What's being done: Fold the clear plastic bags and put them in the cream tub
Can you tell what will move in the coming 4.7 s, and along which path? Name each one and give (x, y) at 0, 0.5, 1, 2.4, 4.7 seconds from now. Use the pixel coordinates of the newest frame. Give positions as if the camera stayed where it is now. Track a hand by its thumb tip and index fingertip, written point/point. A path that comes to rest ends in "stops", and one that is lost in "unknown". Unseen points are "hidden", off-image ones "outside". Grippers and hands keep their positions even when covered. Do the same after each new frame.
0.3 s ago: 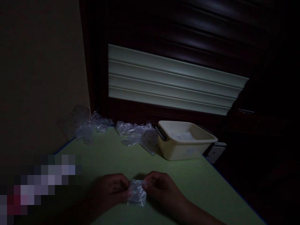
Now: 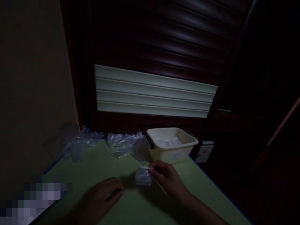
small folded clear plastic bag: (143, 176) (168, 132) (159, 137) hidden hidden
large thin clear plastic bag: (126, 148) (126, 148) (126, 148) (128, 149) (116, 204)
left hand: (123, 189)/(125, 195) (154, 149)/(160, 145) (154, 150)/(160, 145) (109, 176)/(111, 168) unknown
right hand: (148, 168)/(148, 172) (168, 127)/(167, 126) (159, 133)/(159, 131) (137, 154)/(134, 145) (131, 169)/(132, 165)

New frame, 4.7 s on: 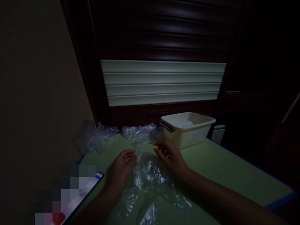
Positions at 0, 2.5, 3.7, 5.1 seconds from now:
large thin clear plastic bag: (149, 181) hidden (158, 181) (159, 173)

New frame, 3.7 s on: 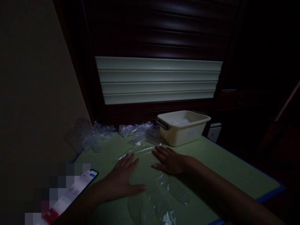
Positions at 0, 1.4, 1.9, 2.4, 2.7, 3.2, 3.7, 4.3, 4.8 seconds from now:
large thin clear plastic bag: (152, 178) (154, 171) (152, 182) (148, 179) (149, 179) (153, 182) stops
left hand: (144, 188)/(138, 160) (139, 203)/(138, 162) (127, 180)/(136, 176) (138, 181)/(139, 185) (142, 184)/(139, 185) (143, 186)/(140, 181) (143, 187)/(140, 181) (143, 187)/(141, 182) (133, 194)/(142, 203)
right hand: (152, 167)/(152, 152) (151, 212)/(149, 217) (149, 181)/(148, 178) (155, 180)/(154, 180) (158, 183)/(159, 181) (160, 179)/(155, 175) (156, 169)/(156, 169) (167, 184)/(162, 188) (169, 197)/(159, 196)

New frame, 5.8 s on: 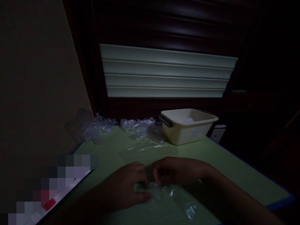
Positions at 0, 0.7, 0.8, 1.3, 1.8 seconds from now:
left hand: (147, 197)/(147, 191) (146, 190)/(147, 193) (145, 191)/(147, 194) (145, 187)/(141, 192) (142, 182)/(142, 186)
right hand: (160, 186)/(158, 186) (159, 187)/(156, 181) (161, 191)/(157, 184) (157, 185)/(157, 186) (154, 168)/(152, 167)

